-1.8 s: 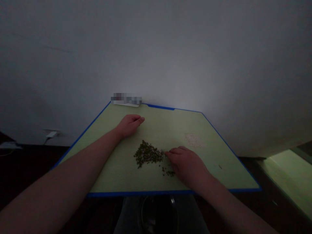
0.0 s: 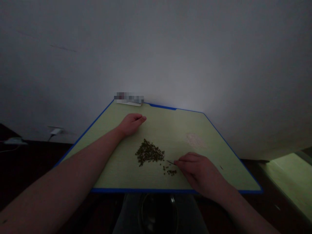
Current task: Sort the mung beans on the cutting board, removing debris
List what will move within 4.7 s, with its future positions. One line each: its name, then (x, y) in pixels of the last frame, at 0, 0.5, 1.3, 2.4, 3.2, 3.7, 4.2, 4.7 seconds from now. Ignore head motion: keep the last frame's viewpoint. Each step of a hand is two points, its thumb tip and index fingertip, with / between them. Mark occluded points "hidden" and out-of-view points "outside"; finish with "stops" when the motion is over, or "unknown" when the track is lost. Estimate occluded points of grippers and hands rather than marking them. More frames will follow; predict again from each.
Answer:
clear plastic protractor: (173, 163) (166, 169) (170, 160) (172, 161) (174, 162) (173, 159) (171, 158) (168, 161)
right hand: (184, 169)/(171, 165) (178, 180)/(165, 171) (180, 168)/(168, 162) (181, 168)/(171, 162) (184, 166)/(172, 163) (181, 166)/(172, 162) (180, 165)/(170, 160) (177, 168)/(168, 163)

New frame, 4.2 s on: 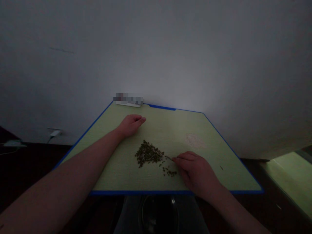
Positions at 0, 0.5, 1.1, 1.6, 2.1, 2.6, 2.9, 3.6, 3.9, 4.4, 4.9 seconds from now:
clear plastic protractor: (171, 159) (168, 162) (170, 162) (176, 151) (177, 139) (171, 149) (174, 156) (171, 159) (168, 163) (174, 154) (170, 160)
right hand: (180, 166)/(170, 161) (177, 169)/(168, 164) (179, 168)/(169, 162) (183, 157)/(175, 152) (181, 143)/(178, 144) (178, 154)/(170, 150) (183, 163)/(172, 158) (180, 166)/(170, 160) (179, 170)/(168, 163) (182, 160)/(172, 155) (181, 167)/(169, 160)

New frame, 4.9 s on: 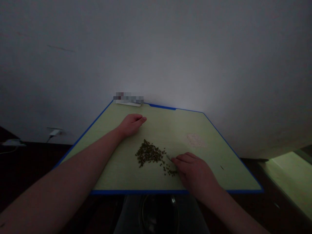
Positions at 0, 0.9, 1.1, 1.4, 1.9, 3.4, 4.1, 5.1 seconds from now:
clear plastic protractor: (171, 160) (180, 139) (168, 139) (165, 142) (169, 140) (171, 141) (177, 150) (179, 153)
right hand: (182, 167)/(170, 160) (184, 143)/(178, 143) (172, 141)/(166, 142) (169, 143)/(162, 144) (171, 140)/(166, 140) (174, 140)/(166, 139) (180, 147)/(172, 148) (184, 152)/(175, 152)

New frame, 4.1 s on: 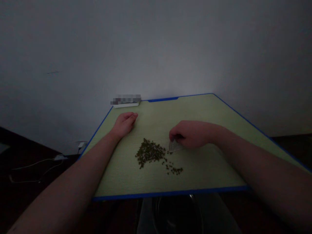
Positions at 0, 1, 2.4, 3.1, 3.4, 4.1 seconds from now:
clear plastic protractor: (178, 144) (180, 148) (179, 143) (179, 143) (178, 146) (174, 153)
right hand: (181, 140)/(172, 143) (185, 146)/(176, 147) (184, 139)/(177, 139) (182, 142)/(174, 143) (183, 143)/(174, 145) (177, 150)/(168, 152)

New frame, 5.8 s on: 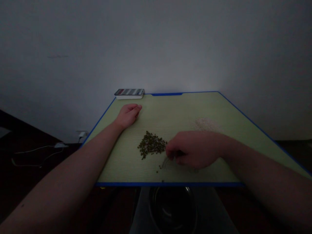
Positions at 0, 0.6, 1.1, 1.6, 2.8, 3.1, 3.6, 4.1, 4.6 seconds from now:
clear plastic protractor: (175, 163) (165, 174) (178, 151) (184, 145) (178, 140) (182, 141) (186, 145) (186, 153) (189, 154)
right hand: (182, 161)/(173, 164) (169, 168)/(159, 171) (183, 149)/(174, 151) (188, 143)/(180, 143) (181, 138)/(172, 137) (184, 139)/(175, 138) (190, 144)/(182, 143) (191, 149)/(181, 148) (194, 149)/(181, 149)

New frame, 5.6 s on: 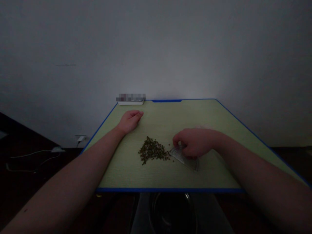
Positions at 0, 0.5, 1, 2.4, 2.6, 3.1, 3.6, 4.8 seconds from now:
clear plastic protractor: (184, 157) (192, 149) (187, 154) (198, 146) (194, 149) (199, 136) (174, 140) (179, 148)
right hand: (189, 151)/(179, 151) (199, 146)/(189, 147) (193, 149)/(183, 149) (201, 142)/(195, 144) (197, 144)/(190, 145) (200, 134)/(194, 134) (178, 139)/(168, 136) (181, 146)/(171, 144)

